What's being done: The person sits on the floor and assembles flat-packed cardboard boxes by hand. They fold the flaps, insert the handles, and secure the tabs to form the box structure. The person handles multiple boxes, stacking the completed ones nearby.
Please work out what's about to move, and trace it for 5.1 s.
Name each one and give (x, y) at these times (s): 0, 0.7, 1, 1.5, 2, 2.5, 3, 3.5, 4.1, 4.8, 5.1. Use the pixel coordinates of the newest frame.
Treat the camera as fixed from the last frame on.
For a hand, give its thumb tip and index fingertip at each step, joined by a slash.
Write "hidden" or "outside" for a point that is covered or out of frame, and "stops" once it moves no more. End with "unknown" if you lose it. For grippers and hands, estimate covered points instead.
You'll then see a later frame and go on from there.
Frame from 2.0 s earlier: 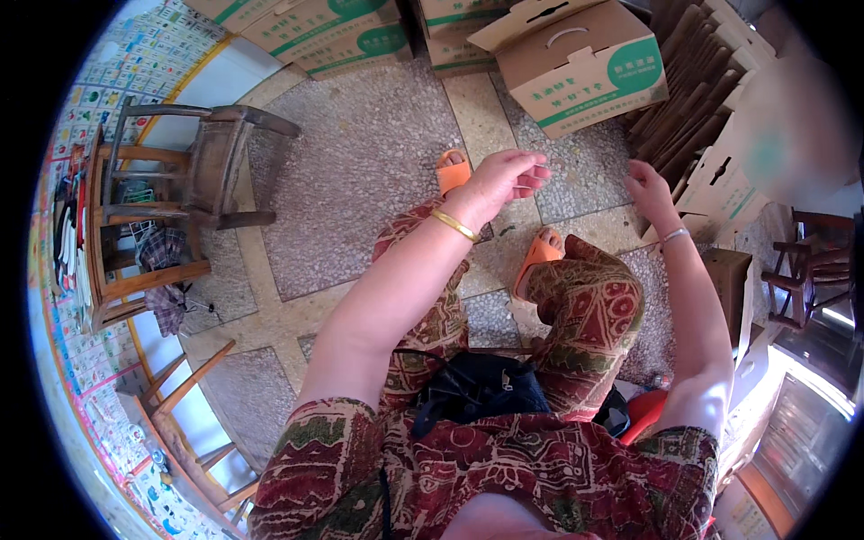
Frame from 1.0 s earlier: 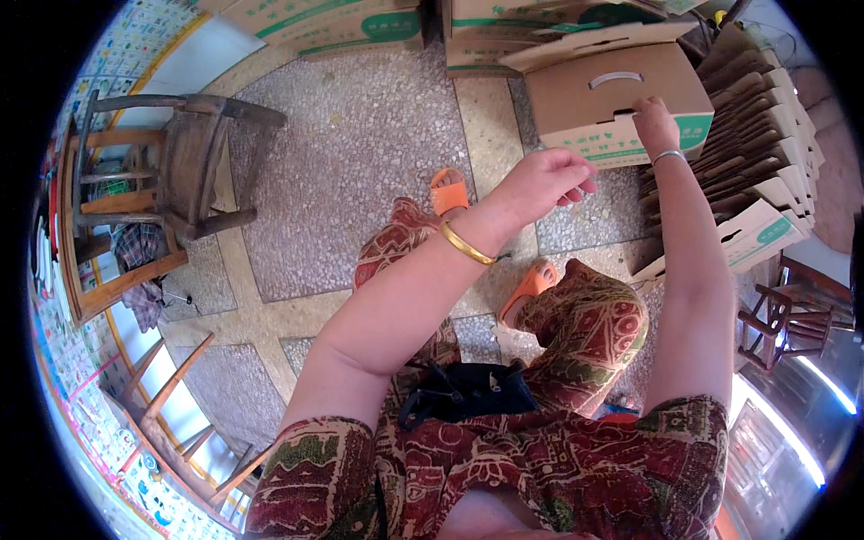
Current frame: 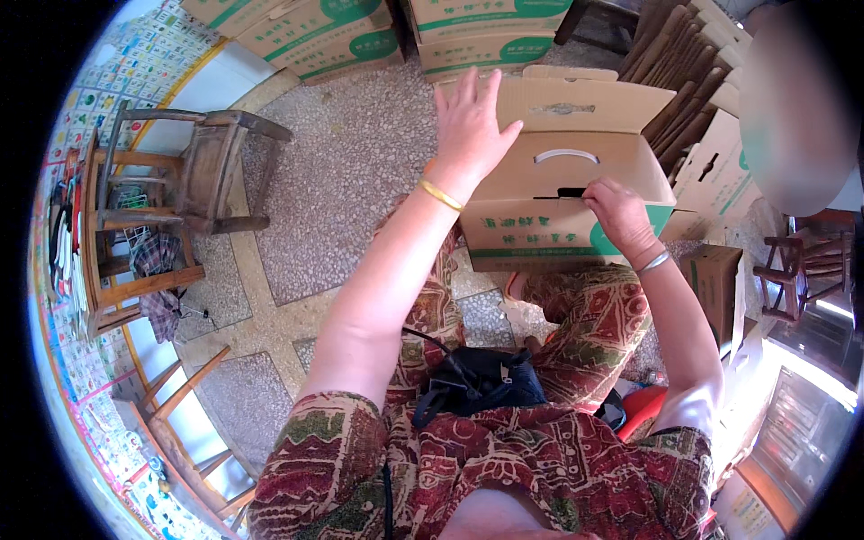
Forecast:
brown cardboard box with green print and white handle: (564, 175) (639, 500) (625, 473) (632, 465) (647, 410) (642, 403) (639, 410) (644, 445) (637, 405) (646, 393) (632, 406)
left hand: (515, 123)/(493, 72) (806, 143)/(796, 79) (624, 234)/(677, 223) (600, 292)/(643, 284) (608, 280)/(620, 256) (580, 295)/(617, 289) (569, 317)/(613, 319) (555, 317)/(599, 323) (595, 317)/(604, 298) (622, 297)/(604, 283) (610, 296)/(602, 290)
right hand: (588, 202)/(589, 196) (718, 281)/(734, 281) (663, 285)/(676, 280) (657, 270)/(682, 278) (650, 251)/(673, 259) (643, 254)/(663, 259) (636, 269)/(663, 280) (673, 308)/(685, 313) (636, 282)/(649, 281) (634, 298)/(647, 294) (630, 307)/(640, 300)

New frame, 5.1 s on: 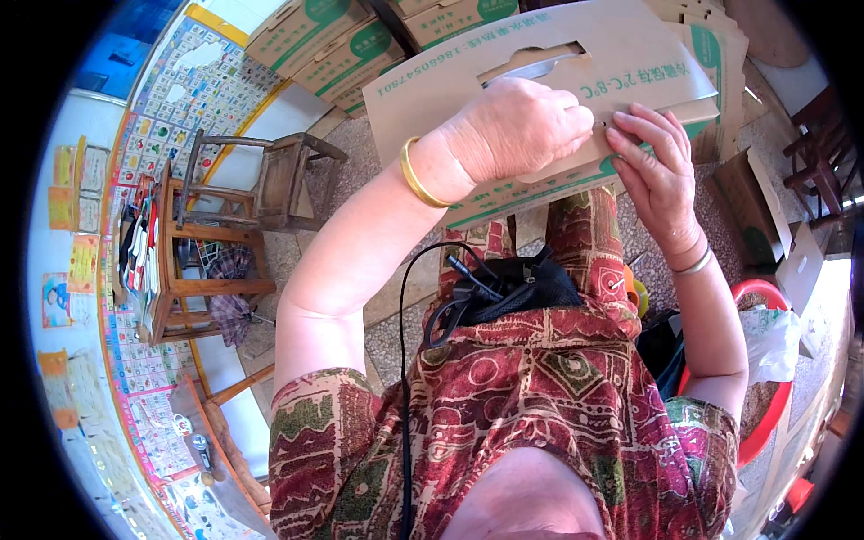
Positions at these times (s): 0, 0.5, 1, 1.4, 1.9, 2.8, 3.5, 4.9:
brown cardboard box with green print and white handle: (545, 103) (539, 120) (534, 132) (533, 138) (554, 108) (565, 111) stops
left hand: (579, 136)/(565, 129) (608, 189)/(608, 181) (610, 213)/(607, 207) (609, 232)/(603, 229) (599, 180)/(600, 175) (598, 174)/(583, 163) (567, 158)/(572, 147) (564, 140)/(555, 107)
right hand: (617, 158)/(611, 133) (568, 92)/(566, 75) (582, 88)/(583, 87) (567, 103)/(569, 93) (586, 37)/(581, 35) (624, 175)/(622, 153) (615, 160)/(612, 145) (651, 151)/(644, 118)

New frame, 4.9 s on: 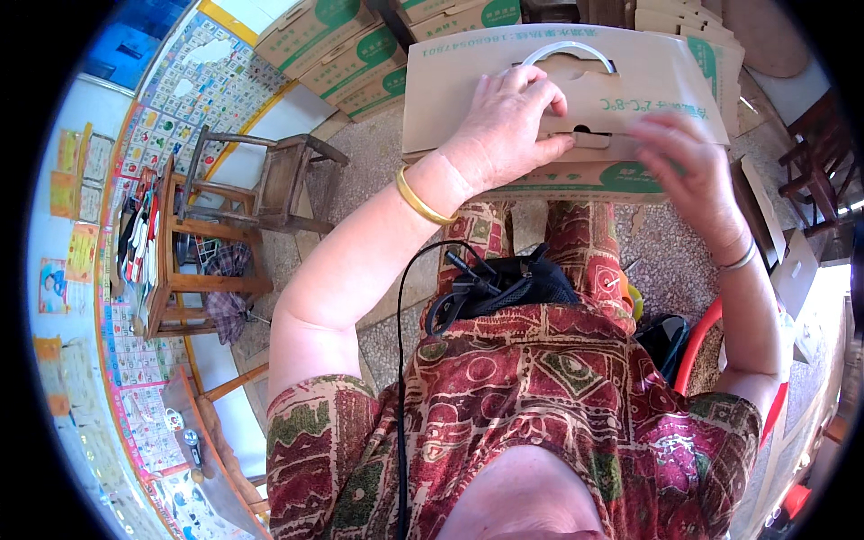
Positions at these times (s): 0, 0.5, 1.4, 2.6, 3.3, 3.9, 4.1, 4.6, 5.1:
left hand: (564, 141)/(556, 110) (557, 139)/(558, 110) (578, 181)/(605, 146) (552, 165)/(564, 143) (551, 159)/(558, 140) (553, 155)/(563, 136) (553, 150)/(565, 133) (498, 106)/(500, 78) (505, 123)/(503, 95)
right hand: (649, 152)/(642, 121) (680, 119)/(702, 92) (685, 121)/(707, 87) (622, 162)/(612, 139) (605, 145)/(605, 131) (612, 140)/(605, 118) (608, 135)/(601, 114) (606, 130)/(602, 121) (655, 112)/(650, 102)

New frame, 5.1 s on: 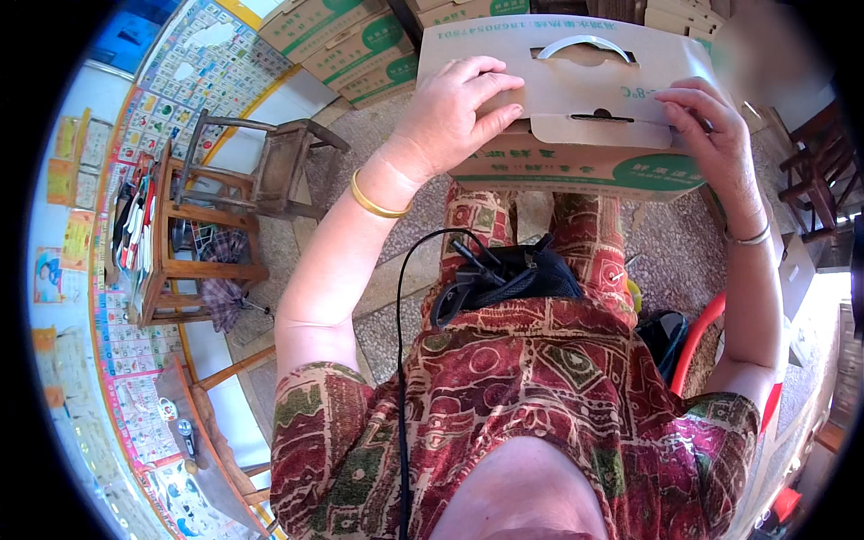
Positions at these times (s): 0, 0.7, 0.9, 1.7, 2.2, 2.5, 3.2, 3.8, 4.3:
left hand: (517, 112)/(516, 84) (521, 122)/(523, 90) (520, 123)/(523, 91) (571, 151)/(572, 109) (566, 164)/(581, 121) (564, 163)/(579, 119) (581, 115)/(576, 107) (567, 117)/(568, 96) (583, 148)/(586, 107)
right hand: (667, 110)/(662, 100) (641, 139)/(642, 122) (612, 145)/(607, 122) (616, 134)/(618, 125) (627, 134)/(629, 119) (620, 131)/(623, 120) (617, 107)/(622, 100) (673, 74)/(665, 66) (634, 154)/(633, 126)

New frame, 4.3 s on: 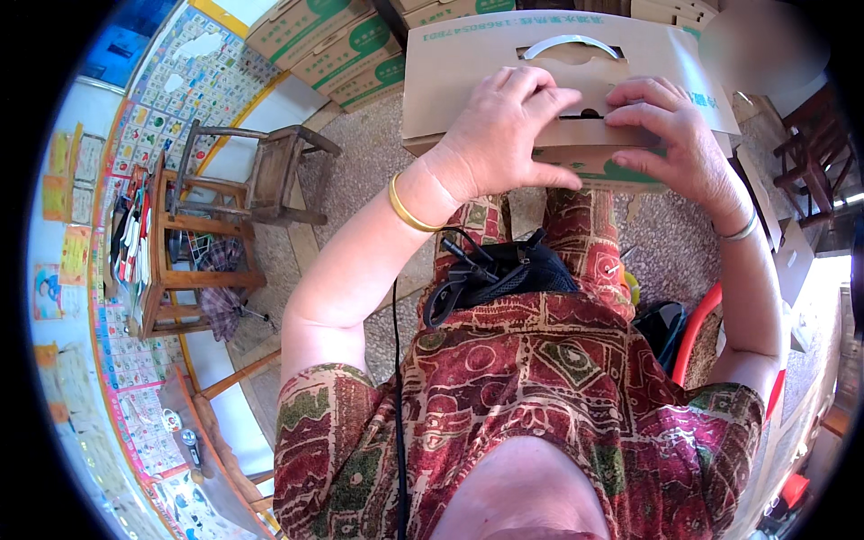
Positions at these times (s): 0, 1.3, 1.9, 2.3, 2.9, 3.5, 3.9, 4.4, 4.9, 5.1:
left hand: (571, 140)/(572, 98) (570, 129)/(577, 105) (566, 146)/(574, 131) (569, 143)/(567, 135) (577, 110)/(557, 97) (570, 126)/(536, 107) (578, 117)/(549, 107) (566, 150)/(584, 130) (553, 165)/(576, 145) (553, 141)/(568, 124)
right hand: (624, 144)/(621, 116) (606, 114)/(600, 122) (615, 166)/(635, 130) (638, 145)/(639, 128) (615, 140)/(612, 118) (602, 152)/(596, 131) (615, 152)/(609, 127) (619, 154)/(612, 126) (614, 156)/(617, 136) (612, 136)/(622, 122)

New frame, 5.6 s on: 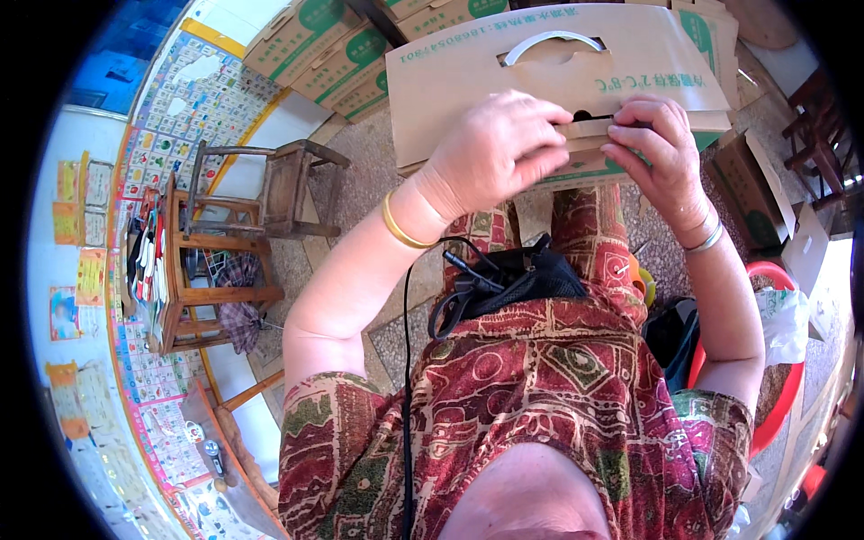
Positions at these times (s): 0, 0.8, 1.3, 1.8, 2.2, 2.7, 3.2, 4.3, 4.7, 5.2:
left hand: (560, 155)/(557, 136) (577, 133)/(577, 53) (554, 136)/(576, 68) (540, 148)/(573, 77) (544, 148)/(576, 80) (511, 157)/(528, 76) (522, 149)/(537, 95) (542, 164)/(539, 132) (540, 138)/(538, 107) (552, 134)/(539, 86)
right hand: (612, 147)/(618, 131) (601, 119)/(603, 89) (612, 114)/(605, 90) (627, 86)/(621, 82) (641, 85)/(636, 66) (630, 124)/(613, 75) (633, 129)/(618, 78) (628, 149)/(615, 104) (615, 125)/(607, 84) (611, 125)/(608, 93)

